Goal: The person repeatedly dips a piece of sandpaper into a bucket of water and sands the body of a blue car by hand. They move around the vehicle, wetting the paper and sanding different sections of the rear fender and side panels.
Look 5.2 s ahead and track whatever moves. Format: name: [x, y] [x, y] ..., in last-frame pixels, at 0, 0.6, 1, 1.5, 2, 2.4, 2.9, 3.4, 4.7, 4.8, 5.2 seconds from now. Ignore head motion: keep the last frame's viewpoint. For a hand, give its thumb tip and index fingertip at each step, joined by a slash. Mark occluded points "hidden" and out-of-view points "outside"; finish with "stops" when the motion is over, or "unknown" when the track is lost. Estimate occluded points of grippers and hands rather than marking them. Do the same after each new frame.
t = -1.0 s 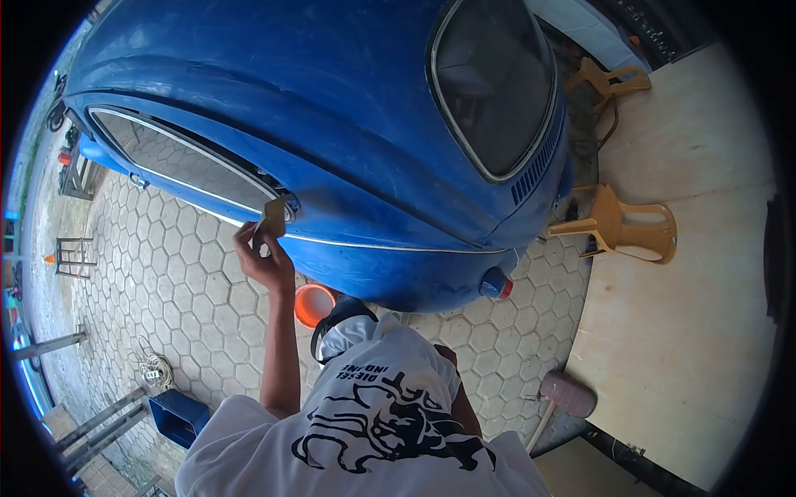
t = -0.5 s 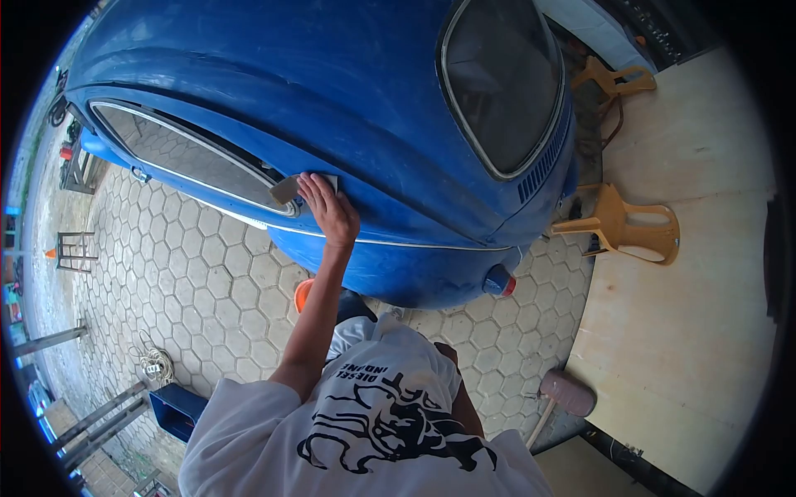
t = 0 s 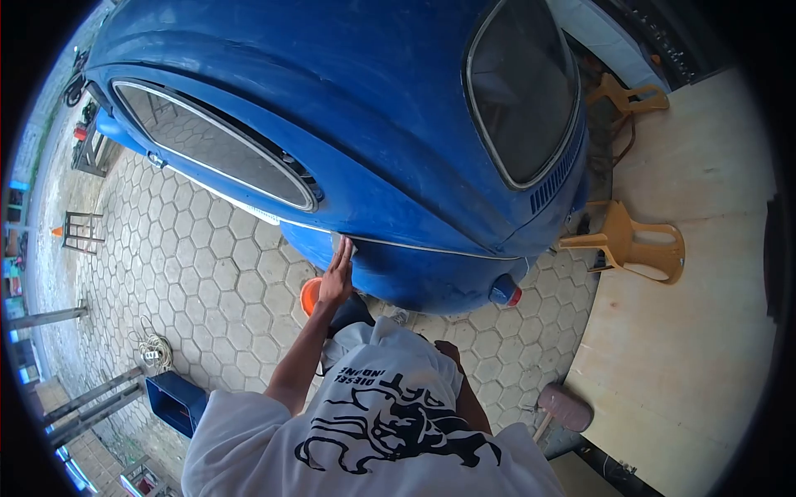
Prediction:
gray sandpaper piece: [345, 246] [327, 177] [376, 195] [366, 252] [382, 232] [375, 192] [374, 198] [375, 244] [395, 231] [392, 246] [401, 235]
left hand: [348, 261]/[348, 238] [313, 206]/[281, 184] [380, 215]/[380, 191] [359, 251]/[369, 234] [356, 225]/[364, 225] [355, 178]/[348, 182] [358, 174]/[346, 183] [359, 234]/[354, 239] [376, 221]/[368, 226] [377, 232]/[368, 233] [381, 220]/[385, 231]
right hand: [431, 350]/[435, 346] [431, 354]/[435, 352] [431, 357]/[433, 354] [432, 353]/[436, 351] [398, 244]/[398, 242] [395, 194]/[388, 207] [392, 197]/[383, 206] [389, 237]/[395, 252] [413, 229]/[415, 239] [410, 237]/[416, 248] [425, 227]/[423, 232]

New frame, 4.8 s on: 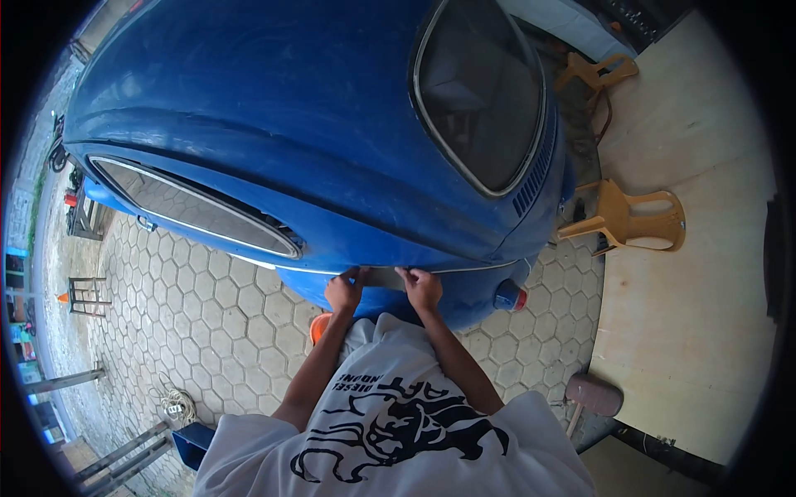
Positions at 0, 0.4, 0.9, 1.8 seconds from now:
gray sandpaper piece: [383, 277] [388, 267] [389, 267] [405, 286]
left hand: [366, 266]/[358, 268] [366, 255]/[372, 265] [367, 257]/[370, 261] [381, 285]/[385, 288]
right hand: [399, 265]/[408, 275] [410, 254]/[409, 258] [415, 257]/[413, 258] [421, 280]/[421, 277]

